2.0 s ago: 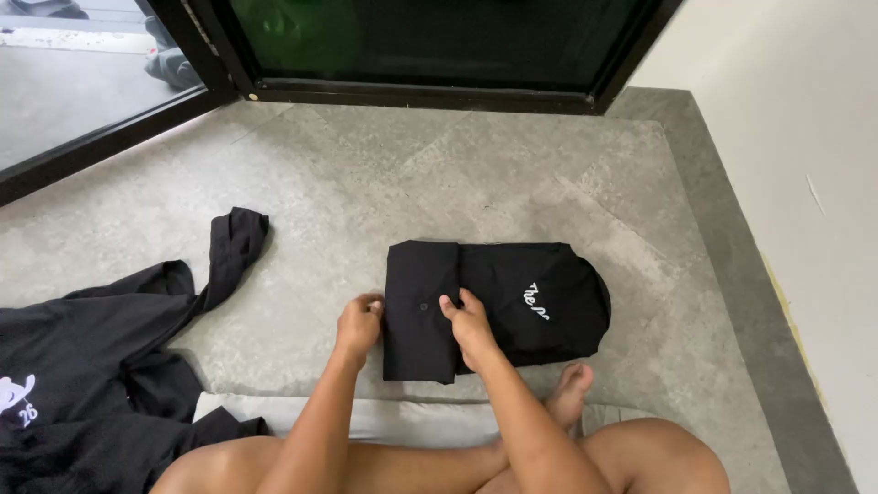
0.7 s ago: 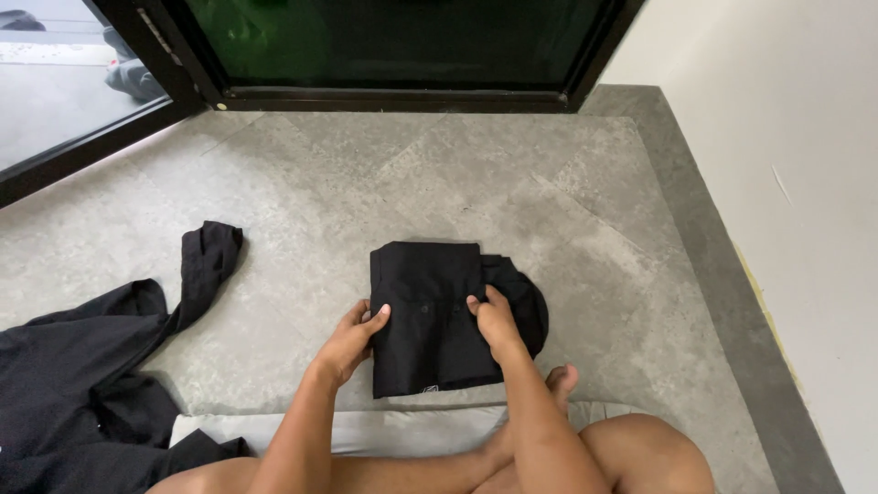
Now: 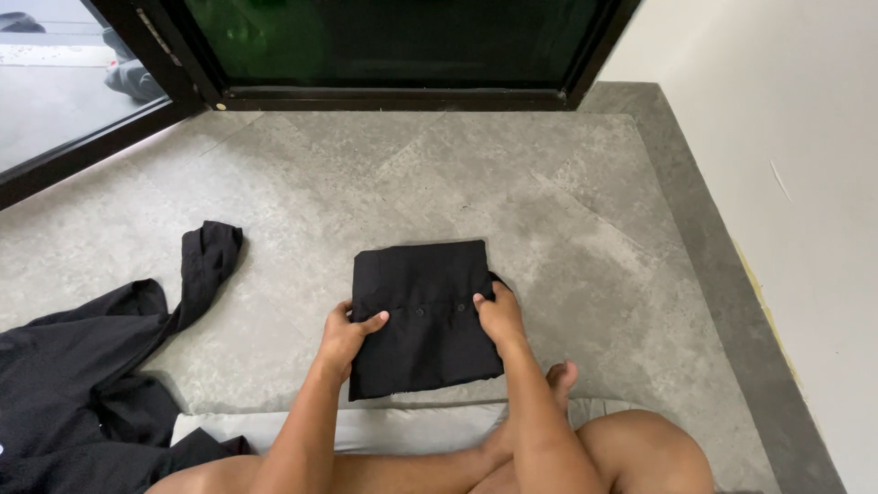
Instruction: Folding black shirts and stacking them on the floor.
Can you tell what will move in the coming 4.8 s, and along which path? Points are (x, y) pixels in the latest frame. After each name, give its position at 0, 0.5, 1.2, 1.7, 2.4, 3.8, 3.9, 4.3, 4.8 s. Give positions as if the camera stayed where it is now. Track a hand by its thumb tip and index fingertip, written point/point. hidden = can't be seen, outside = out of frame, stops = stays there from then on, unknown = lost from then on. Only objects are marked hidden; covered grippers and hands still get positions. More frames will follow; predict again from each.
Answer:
black collared shirt with chest patches: (425, 318) (422, 318) (412, 310) (412, 310) (412, 310) (412, 310) (412, 310) (396, 306) (395, 309)
left hand: (386, 315)/(362, 303) (384, 309)/(351, 306) (413, 307)/(395, 267) (423, 297)/(384, 262) (509, 296)/(480, 251) (417, 382)/(398, 306) (417, 379)/(398, 307) (416, 387)/(398, 309) (441, 372)/(444, 316)
right hand: (476, 295)/(494, 284) (481, 303)/(500, 284) (402, 348)/(420, 304) (408, 350)/(426, 299) (412, 348)/(428, 297) (472, 358)/(479, 346) (473, 356)/(478, 346) (480, 359)/(479, 347) (471, 339)/(481, 339)

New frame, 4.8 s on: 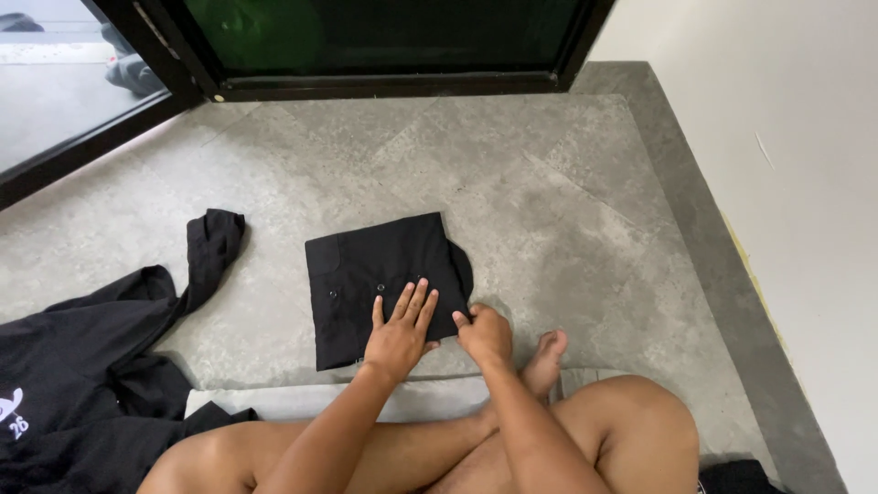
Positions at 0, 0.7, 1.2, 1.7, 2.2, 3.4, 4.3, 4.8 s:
black collared shirt with chest patches: (387, 288) (387, 287) (403, 291) (412, 307) (426, 308) (426, 305) (418, 304) (418, 302)
left hand: (433, 345)/(434, 292) (422, 337)/(431, 295) (395, 315)/(406, 297) (373, 288)/(388, 295) (345, 281)/(330, 282) (358, 265)/(361, 269) (361, 310)/(351, 309) (349, 297)/(353, 300)
right hand: (461, 314)/(471, 315) (445, 309)/(461, 311) (488, 305)/(496, 285) (474, 301)/(478, 253) (488, 280)/(515, 272) (485, 254)/(485, 253) (482, 286)/(489, 283) (486, 275)/(485, 276)

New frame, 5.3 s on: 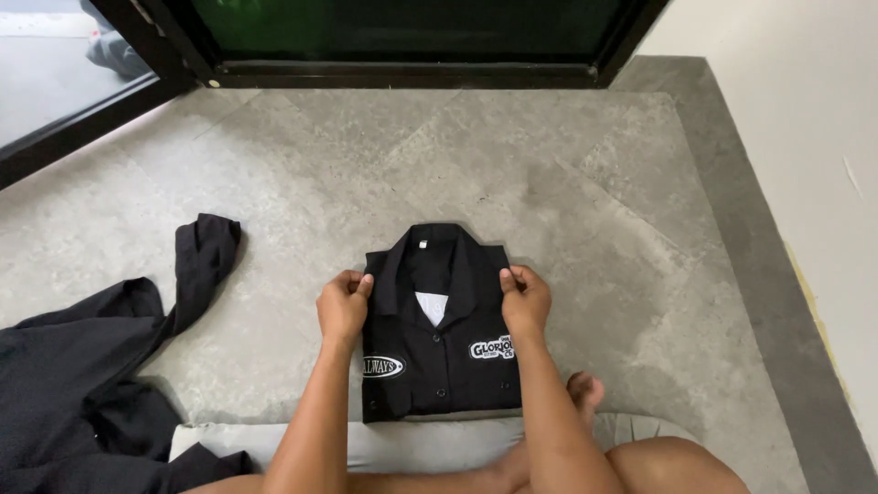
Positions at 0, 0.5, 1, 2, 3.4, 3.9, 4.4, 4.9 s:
black collared shirt with chest patches: (439, 329) (437, 325) (437, 325) (437, 325) (436, 330) (438, 334) (443, 348) (430, 355)
left hand: (369, 281)/(369, 284) (418, 279)/(403, 251) (338, 271)/(346, 248) (390, 314)/(364, 286) (359, 315)/(365, 309) (368, 322)/(369, 317) (387, 336)/(378, 318) (378, 350)/(375, 337)
right hand: (506, 273)/(503, 273) (479, 264)/(484, 240) (512, 255)/(516, 234) (481, 300)/(504, 272) (505, 310)/(502, 300) (498, 310)/(501, 312) (502, 322)/(502, 311) (498, 344)/(495, 320)

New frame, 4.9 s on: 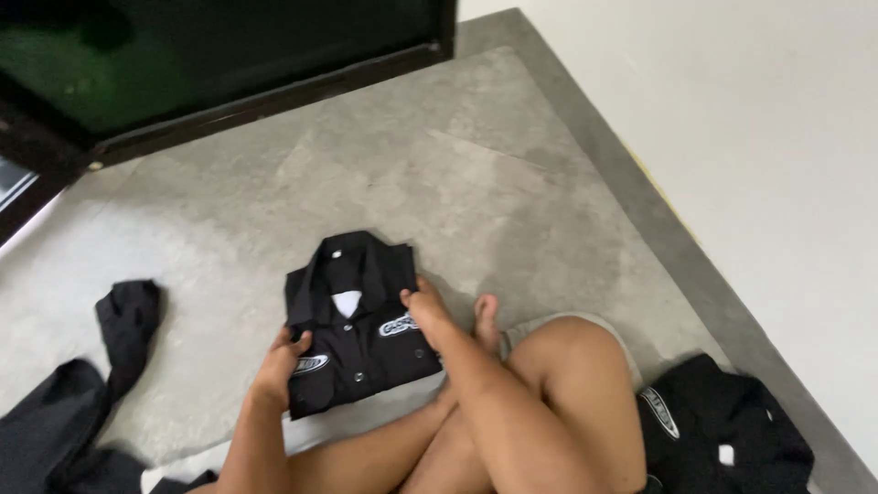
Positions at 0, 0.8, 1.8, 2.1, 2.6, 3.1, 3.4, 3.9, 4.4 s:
black collared shirt with chest patches: (354, 327) (674, 333) (750, 490) outside outside outside outside outside (754, 489)
left hand: (306, 338)/(305, 329) (617, 289)/(602, 265) (702, 423)/(691, 394) (708, 428)/(694, 404) (717, 430)/(708, 410) (710, 430)/(702, 403) outside/(799, 431) (775, 393)/(782, 379) (774, 387)/(771, 379)
right hand: (408, 297)/(404, 280) (757, 352)/(753, 319) outside outside outside outside outside/(754, 488) outside outside

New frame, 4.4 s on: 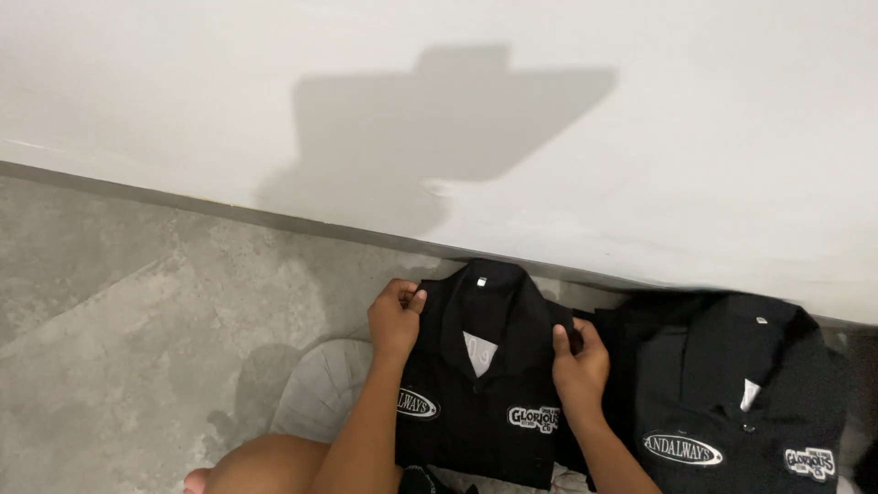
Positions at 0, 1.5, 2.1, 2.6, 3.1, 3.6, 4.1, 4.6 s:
black collared shirt with chest patches: (483, 373) (460, 421) hidden hidden hidden hidden hidden hidden
left hand: (421, 298)/(416, 292) (349, 402)/(319, 371) unknown
right hand: (558, 333)/(563, 324) (497, 358)/(523, 305) unknown

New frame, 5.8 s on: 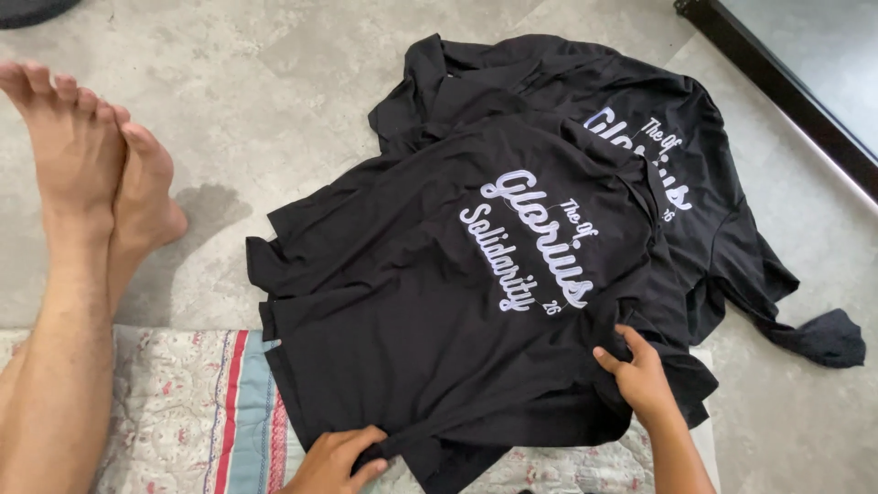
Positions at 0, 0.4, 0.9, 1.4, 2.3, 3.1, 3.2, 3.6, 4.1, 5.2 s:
black shirt with Glorius Solidarity print: (460, 288) (452, 293) (454, 298) (456, 301) (453, 306) (453, 310) (456, 307) (450, 295) (449, 285) (440, 267)
left hand: (383, 464)/(382, 445) outside (321, 260)/(289, 216) (265, 186)/(270, 186) (409, 480)/(408, 473) (375, 492)/(379, 480) outside/(374, 484) (368, 470)/(370, 465) (112, 106)/(66, 56) (107, 79)/(70, 38)
right hand: (598, 356)/(607, 331) (652, 367)/(660, 351) (637, 420)/(647, 403) (652, 426)/(666, 409) (668, 396)/(654, 359) (654, 408)/(649, 380) (653, 406)/(652, 376) (658, 357)/(654, 328) (663, 301)/(658, 287) (761, 274)/(739, 257)

